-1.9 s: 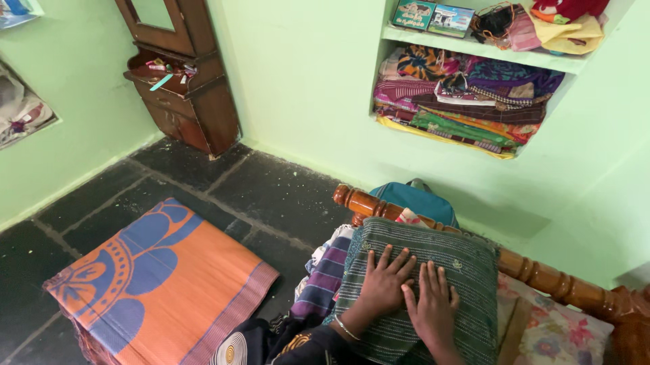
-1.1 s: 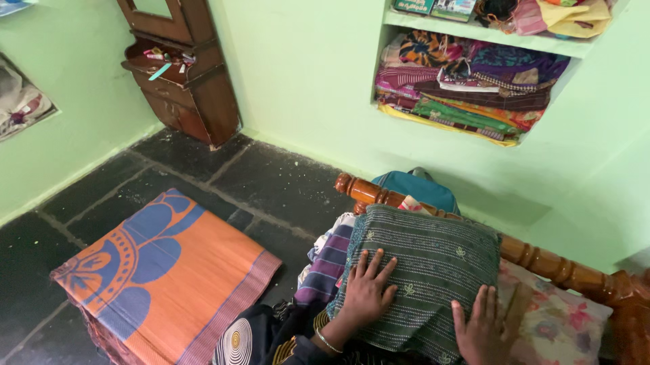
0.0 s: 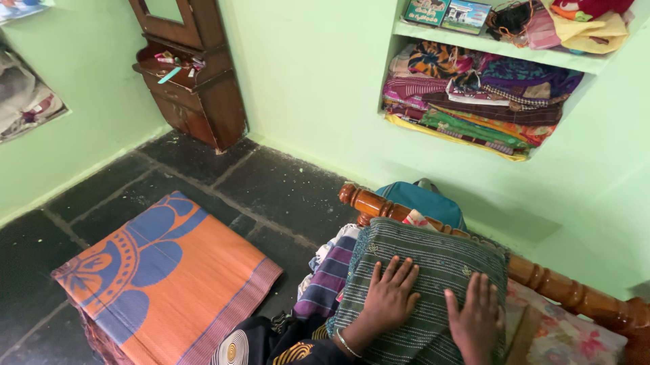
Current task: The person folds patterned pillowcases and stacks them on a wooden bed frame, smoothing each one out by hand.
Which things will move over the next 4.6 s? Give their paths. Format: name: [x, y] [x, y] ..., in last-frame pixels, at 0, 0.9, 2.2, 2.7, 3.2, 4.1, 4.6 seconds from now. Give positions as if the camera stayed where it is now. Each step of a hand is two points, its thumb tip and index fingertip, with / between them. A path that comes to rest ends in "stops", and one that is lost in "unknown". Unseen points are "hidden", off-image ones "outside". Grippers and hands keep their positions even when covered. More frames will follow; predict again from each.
left hand: [418, 296]/[413, 265] [423, 350]/[434, 327] [436, 326]/[443, 318] outside [445, 358]/[447, 353] outside/[433, 351] [435, 284]/[438, 268]
right hand: [449, 290]/[480, 275] [396, 273]/[416, 250] outside/[422, 355] [407, 345]/[409, 327] [396, 349]/[393, 327] outside [481, 278]/[487, 269]

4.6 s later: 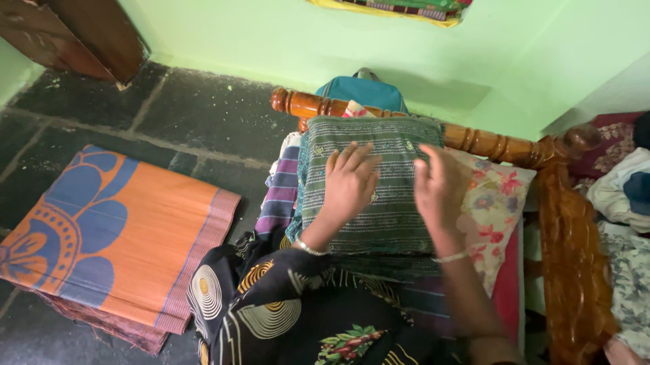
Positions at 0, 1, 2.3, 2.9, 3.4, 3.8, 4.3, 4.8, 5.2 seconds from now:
green striped cushion: [374, 187] [375, 187] [354, 199] [357, 198] [353, 190] [348, 187] [352, 191] [345, 204] [321, 211]
teal patterned cushion: [301, 198] [302, 176] hidden hidden hidden hidden hidden hidden hidden
pink floral pillow: [490, 208] [490, 208] [490, 208] [490, 208] [490, 208] [426, 145] [437, 157] [464, 185] [445, 199]
flat wooden stick: [453, 199] [453, 199] [457, 195] [420, 299] hidden hidden hidden hidden hidden
left hand: [375, 175]/[376, 158] [340, 193]/[314, 166] [299, 193]/[296, 187] [293, 174]/[303, 175] [326, 141]/[305, 125] [353, 140]/[340, 138] [358, 139]/[346, 129] [336, 146]/[310, 163] [254, 164]/[250, 174]
right hand: [417, 158]/[422, 148] [427, 189]/[441, 177] [439, 215]/[458, 213] [421, 272]/[421, 263] [393, 117]/[398, 105] [346, 133]/[355, 110] [349, 129]/[355, 109] [380, 120]/[383, 116] [421, 184]/[428, 177]

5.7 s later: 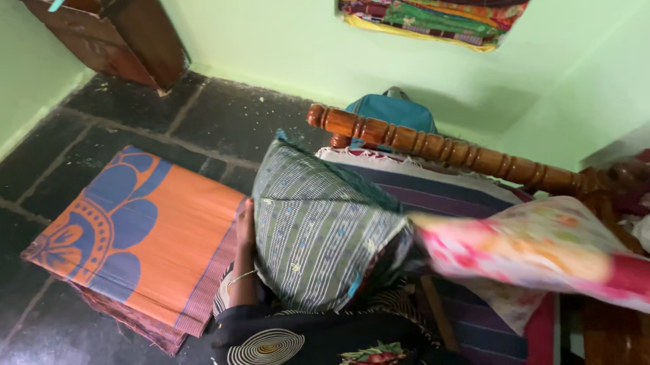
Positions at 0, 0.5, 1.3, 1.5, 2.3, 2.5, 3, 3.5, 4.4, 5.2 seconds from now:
green striped cushion: [323, 228] [349, 230] [361, 228] [378, 222] [367, 224] [384, 213] [378, 132] [322, 137] [378, 163] [388, 153]
teal patterned cushion: [371, 193] hidden hidden hidden hidden hidden [475, 168] [466, 165] [466, 165] [498, 148]
pink floral pillow: [533, 253] [531, 301] [495, 265] stops
left hand: [249, 201]/[261, 203] [283, 188]/[277, 202] [335, 170]/[311, 183] [371, 172]/[341, 173] [314, 206]/[306, 209] [331, 183]/[326, 177] [348, 128]/[330, 107] [304, 147]/[282, 123] [382, 182]/[357, 136] [401, 146]/[396, 123]
right hand: [581, 314]/[592, 300] [582, 289]/[589, 271] [417, 207]/[401, 215] [420, 208]/[405, 214] [414, 218]/[406, 219] [435, 213]/[430, 212] [500, 189]/[502, 191] [514, 196]/[521, 195] [485, 170]/[515, 169] [514, 173]/[534, 166]

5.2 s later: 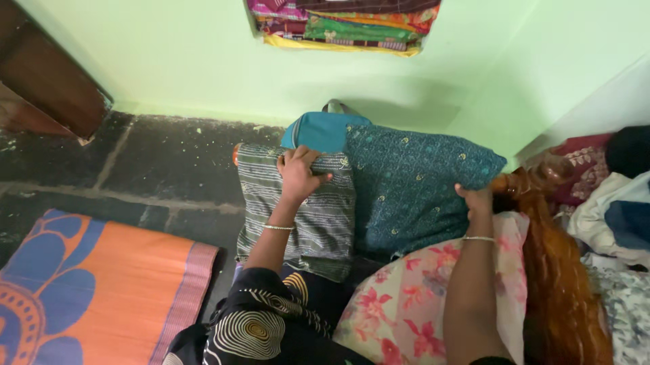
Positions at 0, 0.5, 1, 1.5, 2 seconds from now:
green striped cushion: [298, 211] [310, 200] stops
teal patterned cushion: [414, 188] [421, 204] [405, 294] stops
pink floral pillow: [432, 299] [432, 299] [440, 344] outside [416, 309]
left hand: [332, 179]/[322, 156] [349, 171]/[331, 139] [343, 343]/[366, 306] [354, 303]/[365, 291] [342, 298]/[331, 265]
right hand: [454, 182]/[472, 172] [472, 200]/[484, 193] [503, 250]/[519, 235] [582, 232]/[615, 208] [408, 144]/[420, 125]

